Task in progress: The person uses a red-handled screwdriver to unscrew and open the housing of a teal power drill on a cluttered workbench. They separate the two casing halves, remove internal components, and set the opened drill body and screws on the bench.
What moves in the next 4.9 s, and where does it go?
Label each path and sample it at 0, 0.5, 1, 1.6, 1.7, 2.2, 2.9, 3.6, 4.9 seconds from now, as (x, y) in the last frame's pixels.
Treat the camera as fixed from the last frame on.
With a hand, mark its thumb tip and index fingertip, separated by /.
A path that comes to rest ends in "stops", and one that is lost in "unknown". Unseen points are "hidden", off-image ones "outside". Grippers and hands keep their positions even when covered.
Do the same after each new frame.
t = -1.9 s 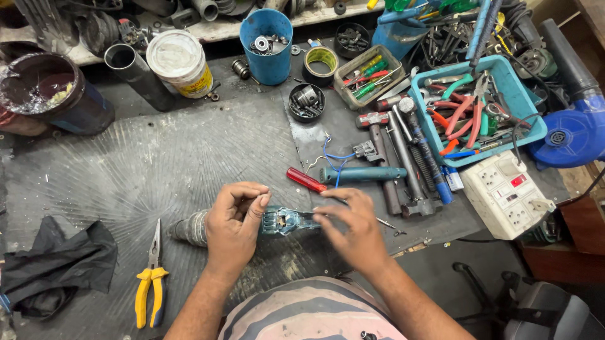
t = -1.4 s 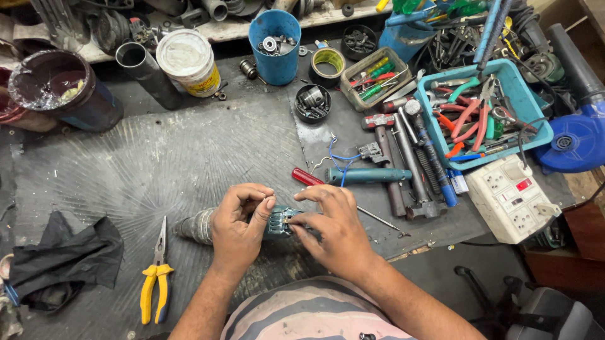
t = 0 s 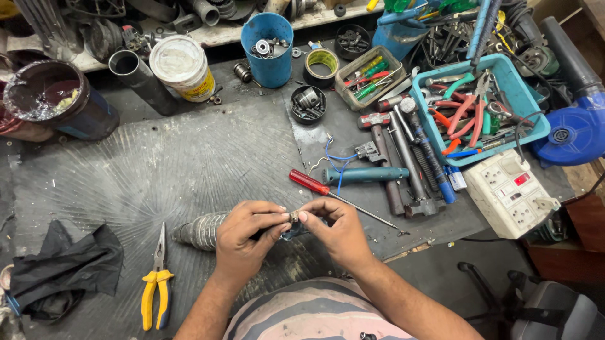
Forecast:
teal power drill body: (248, 229) (248, 229) (248, 229) (263, 233) (264, 232) (270, 229) (267, 252) (243, 234) (260, 292)
red-handled screwdriver: (323, 191) (323, 191) (323, 191) (323, 191) (323, 191) (323, 191) (323, 191) (323, 191) (301, 186)
small metal carbon brush: (294, 217) (283, 221) (288, 221) (303, 159) stops
left hand: (289, 225)/(283, 215) (284, 229)/(274, 208) (284, 227)/(274, 204) (277, 223)/(282, 213) (281, 225)/(284, 216) (290, 249)/(291, 205) (287, 274)/(264, 268) (202, 227)/(213, 214) (269, 304)/(236, 277)
right hand: (301, 217)/(300, 214) (293, 234)/(287, 216) (299, 220)/(295, 209) (314, 164)/(303, 156) (315, 164)/(305, 153) (352, 180)/(354, 169) (323, 207)/(309, 208) (327, 248)/(327, 250) (332, 174)/(343, 153)

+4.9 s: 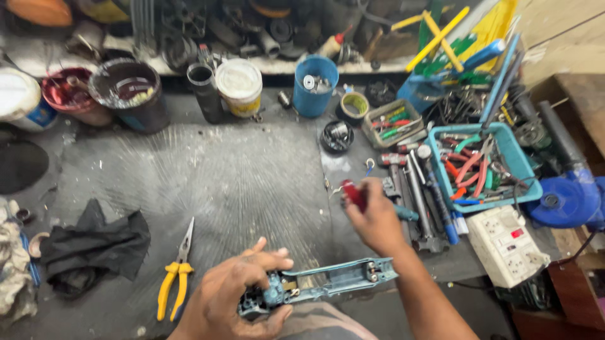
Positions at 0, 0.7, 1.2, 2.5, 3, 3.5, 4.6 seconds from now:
teal power drill body: (298, 285) (276, 271) (264, 276) (275, 273) stops
left hand: (289, 307)/(266, 275) (269, 270)/(259, 238) (262, 257)/(269, 241) (273, 251)/(278, 242) (269, 255)/(277, 245) (275, 260)/(277, 239) (287, 265)/(279, 245)
right hand: (349, 201)/(362, 184) outside (286, 250)/(224, 118) (237, 247)/(242, 150) (282, 264)/(279, 150) (343, 286)/(284, 161) unknown

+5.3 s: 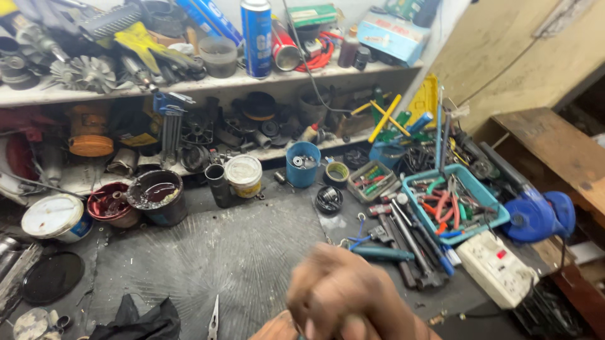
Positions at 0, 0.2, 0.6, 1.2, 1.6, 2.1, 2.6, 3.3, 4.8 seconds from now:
teal power drill body: hidden hidden hidden hidden outside (288, 333) (283, 326) (305, 308) (291, 318)
red-handled screwdriver: hidden hidden hidden hidden (323, 299) (295, 273) (283, 254) (272, 286) (277, 257)
left hand: (312, 324)/(296, 307) (312, 317)/(295, 302) (323, 305)/(300, 295) (337, 310)/(328, 306) (321, 334)/(300, 310) outside/(286, 308) (301, 334)/(286, 296) (306, 335)/(289, 303) (301, 333)/(275, 295)
right hand: (342, 327)/(324, 322) (357, 329)/(332, 321) (355, 310)/(331, 326) (403, 323)/outside (354, 265)/(303, 320) (283, 323)/(279, 277) (287, 299)/(275, 282) (281, 329)/(275, 305) (279, 316)/(274, 294)

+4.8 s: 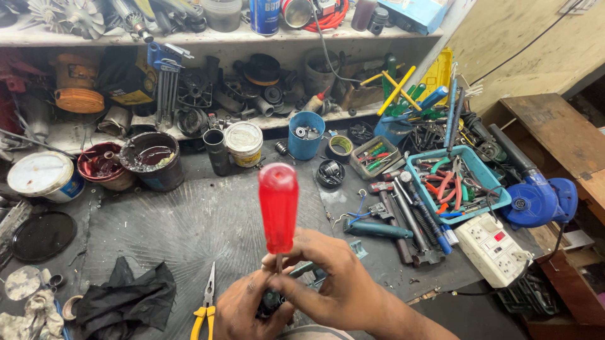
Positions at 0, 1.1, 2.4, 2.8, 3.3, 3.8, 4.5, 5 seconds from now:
teal power drill body: (288, 288) (294, 284) (279, 293) (280, 295) (277, 292) (280, 293) (291, 300) (299, 302)
red-handled screwdriver: (279, 227) (460, 205) (352, 280) (382, 251) (387, 246) (370, 295) (327, 297) (350, 300)
left hand: (297, 303)/(273, 265) (276, 293)/(272, 272) (248, 295)/(253, 281) (250, 293)/(256, 281) (248, 292)/(253, 280) (252, 294)/(256, 280) (261, 305)/(263, 288) (270, 305)/(271, 289)
right hand: (278, 285)/(274, 264) (348, 242)/(356, 220) (336, 252)/(336, 248) (343, 236)/(345, 234) (346, 227)/(350, 228) (350, 262)/(345, 256) (331, 251)/(339, 237) (336, 241)/(339, 220)

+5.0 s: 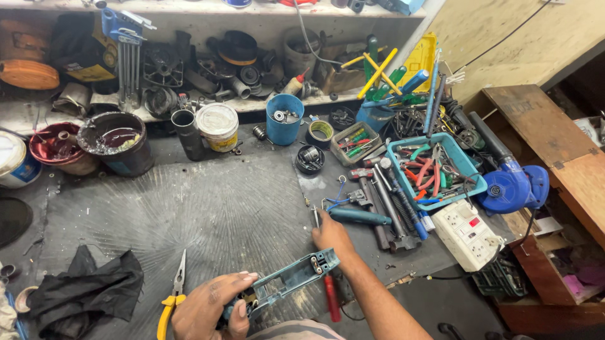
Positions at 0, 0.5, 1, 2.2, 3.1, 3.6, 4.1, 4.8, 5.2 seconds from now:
teal power drill body: (271, 289) (265, 285) (270, 280) (268, 281) (277, 282) (283, 280) (318, 322) (320, 311) (320, 301)
red-handled screwdriver: (329, 286) (314, 219) (371, 270) (389, 286) (364, 227) (351, 227) (446, 307) (471, 315) (472, 296)
left hand: (241, 293)/(243, 276) (231, 291)/(233, 275) (239, 285)/(241, 270) (240, 288)/(240, 269) (253, 288)/(253, 270) (263, 289)/(262, 269) outside/(300, 299) (328, 330)/(312, 304) (324, 324)/(311, 301)
right hand: (317, 228)/(320, 207) (313, 212)/(315, 212) (308, 208)/(318, 220) (326, 230)/(330, 219) (333, 236)/(334, 232) (361, 239)/(353, 220) (560, 326)/(587, 317) (589, 319)/(548, 339) (587, 300)/(514, 317)

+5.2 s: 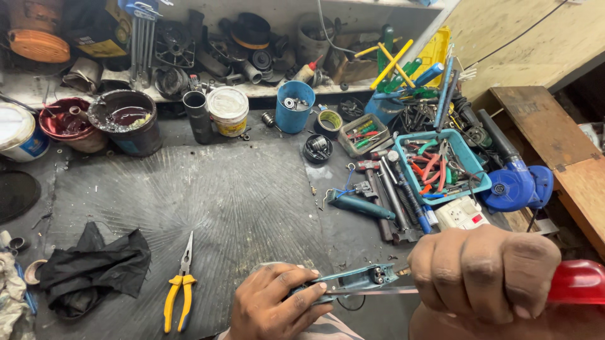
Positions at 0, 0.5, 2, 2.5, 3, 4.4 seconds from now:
teal power drill body: (326, 286) (328, 285) (332, 281) (331, 275) (329, 269) (271, 269)
red-handled screwdriver: (482, 286) (475, 263) (374, 300) (346, 278) (319, 257) (320, 207)
left hand: (329, 309)/(318, 286) (333, 307)/(320, 287) (340, 297)/(323, 269) (327, 289)/(318, 264) (325, 280)/(317, 259) (284, 273)/(276, 247)
right hand: (599, 293)/(522, 308) outside/(520, 280) (580, 324)/(531, 314) unknown

